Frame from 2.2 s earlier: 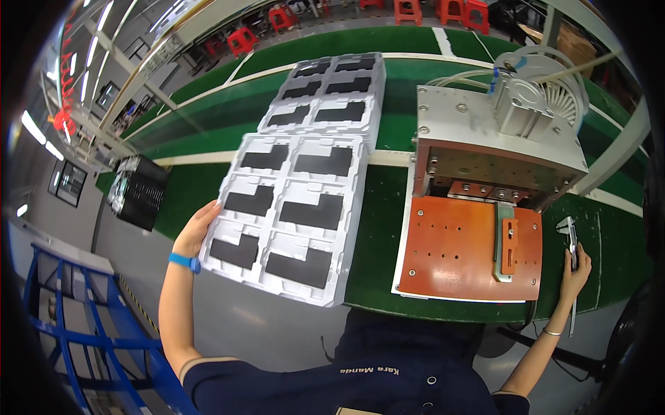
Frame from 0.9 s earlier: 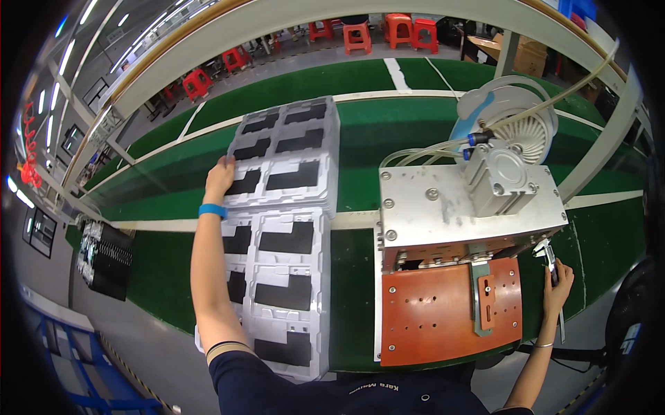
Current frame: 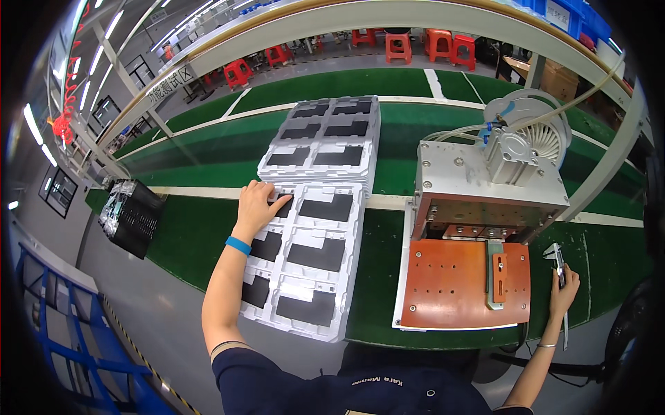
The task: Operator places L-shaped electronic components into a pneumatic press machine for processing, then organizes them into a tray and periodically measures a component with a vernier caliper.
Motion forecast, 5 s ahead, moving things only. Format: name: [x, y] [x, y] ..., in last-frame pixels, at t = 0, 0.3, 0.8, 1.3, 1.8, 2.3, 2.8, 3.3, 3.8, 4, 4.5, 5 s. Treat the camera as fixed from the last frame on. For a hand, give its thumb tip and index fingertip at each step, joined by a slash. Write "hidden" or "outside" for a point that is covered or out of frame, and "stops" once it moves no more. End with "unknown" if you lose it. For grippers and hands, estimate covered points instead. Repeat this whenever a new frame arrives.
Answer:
black L-shaped component: [284, 206] [279, 203] [464, 288] [469, 283] [460, 280] [460, 280] [461, 280] [463, 279] [475, 259] [478, 251] [475, 254] [466, 265]
left hand: [288, 196]/[273, 199] [282, 190]/[264, 201] [443, 278]/[421, 277] [431, 310]/[447, 289] [421, 316]/[446, 298] [423, 314]/[447, 301] [421, 315]/[446, 299] [418, 315]/[446, 298] [434, 297]/[453, 280] [441, 290]/[456, 273] [437, 291]/[457, 274] [435, 299]/[454, 281]
right hand: [558, 273]/[567, 264] [555, 272]/[565, 264] [566, 271]/[583, 261] [473, 283]/[474, 271] [467, 283]/[468, 263] [463, 287]/[464, 265] [479, 278]/[481, 265] [480, 275]/[480, 262] [481, 306]/[488, 282] [479, 311]/[484, 283] [474, 319]/[479, 286] [468, 328]/[470, 297]

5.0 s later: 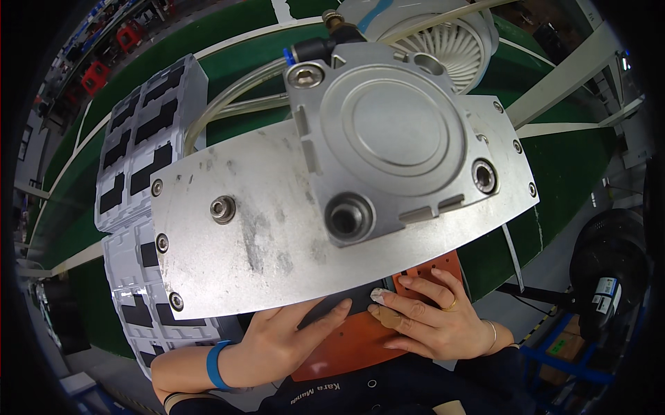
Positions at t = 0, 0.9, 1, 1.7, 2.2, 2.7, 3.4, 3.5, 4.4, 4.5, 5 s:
black L-shaped component: [351, 300] [352, 285] [351, 297] [126, 253] [129, 267] stops
black L-shaped component: [149, 255] [149, 255] [149, 255] [149, 255] [149, 255] [154, 257] [351, 340] [349, 338] [346, 333] stops
left hand: [330, 326]/[346, 306] [327, 319]/[340, 305] [328, 322]/[335, 314] [119, 251]/[121, 242] [134, 251]/[126, 242] [157, 256]/[151, 254] [324, 347]/[326, 324] [322, 349]/[329, 331] [316, 354]/[337, 340] [318, 351]/[339, 341] [311, 355]/[336, 340]
right hand: [387, 344]/[377, 313] [430, 290]/[439, 271] [431, 287]/[439, 268] [432, 275]/[437, 259] [431, 278]/[434, 261] [420, 285]/[430, 267] [374, 316]/[370, 305] [365, 310]/[357, 300] [371, 296]/[362, 286] [378, 301]/[371, 294] [388, 294]/[380, 287]

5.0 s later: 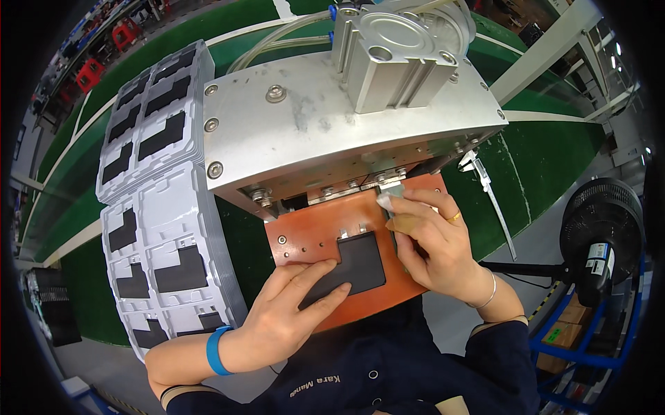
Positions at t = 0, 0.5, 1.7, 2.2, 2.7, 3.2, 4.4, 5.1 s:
black L-shaped component: [357, 266] [358, 265] [360, 235] [357, 244] [361, 230] [348, 267] [165, 213] [165, 213]
black L-shaped component: [183, 273] [183, 273] [183, 273] [183, 273] [183, 273] [183, 273] [187, 270] [360, 267]
left hand: [316, 309]/[343, 286] [318, 307]/[344, 284] [327, 276]/[346, 252] [325, 279]/[346, 255] [325, 273]/[345, 249] [322, 284]/[321, 261] [198, 277]/[172, 264] [350, 282]/[330, 260]
right hand: [391, 236]/[385, 224] [399, 238]/[390, 214] [387, 289]/[382, 253] [386, 290]/[381, 256] [422, 257]/[434, 236] [423, 237]/[433, 223] [422, 235]/[429, 223] [414, 248]/[412, 232]

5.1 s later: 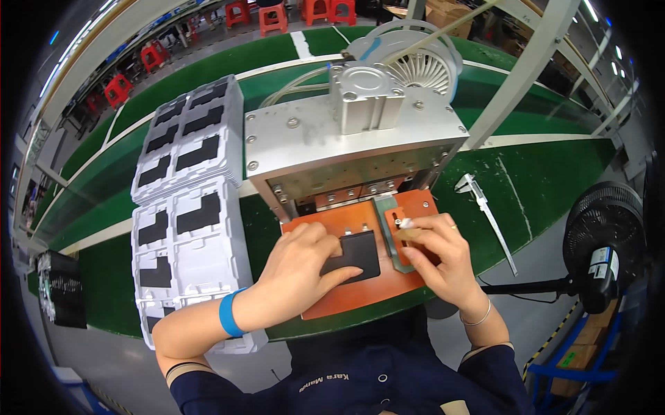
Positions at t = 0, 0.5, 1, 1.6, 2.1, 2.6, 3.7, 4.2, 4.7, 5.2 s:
black L-shaped component: [355, 257] [360, 266] [361, 266] [360, 254] [361, 232] [359, 249] [360, 243] [351, 232] [198, 257] [209, 267]
left hand: [350, 277]/[334, 257] [335, 297]/[352, 276] [327, 300]/[354, 280] [325, 290]/[351, 268] [330, 271]/[351, 247] [332, 278]/[355, 256] [332, 277]/[354, 255] [336, 269]/[329, 258] [195, 263]/[195, 249] [155, 258]/[152, 258]
right hand: [406, 250]/[403, 235] [369, 250]/[363, 238] [387, 244]/[378, 237] [399, 261]/[398, 239] [393, 275]/[385, 246] [390, 287]/[381, 259] [389, 285]/[385, 259] [416, 255]/[415, 230] [422, 239]/[415, 226] [422, 239]/[416, 225]

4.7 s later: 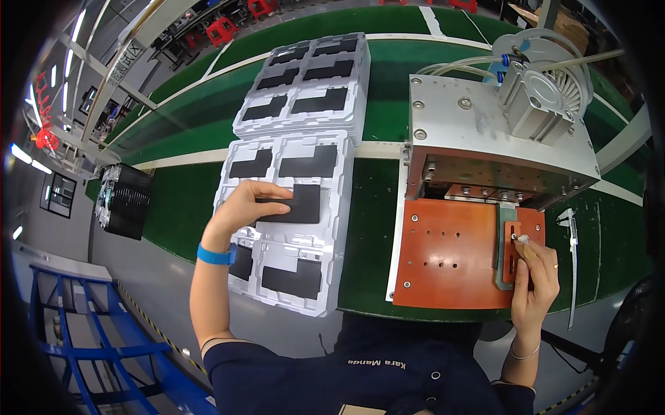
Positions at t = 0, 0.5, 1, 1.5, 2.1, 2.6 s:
black L-shaped component: [296, 206] [305, 220] stops
black L-shaped component: [244, 210] [244, 210] [241, 212] [270, 220] [276, 223] [279, 225]
left hand: [287, 211]/[291, 197] [243, 195]/[239, 194] [246, 202]/[223, 214] [273, 200]/[262, 212] [281, 199]/[282, 212] [283, 192]/[290, 212]

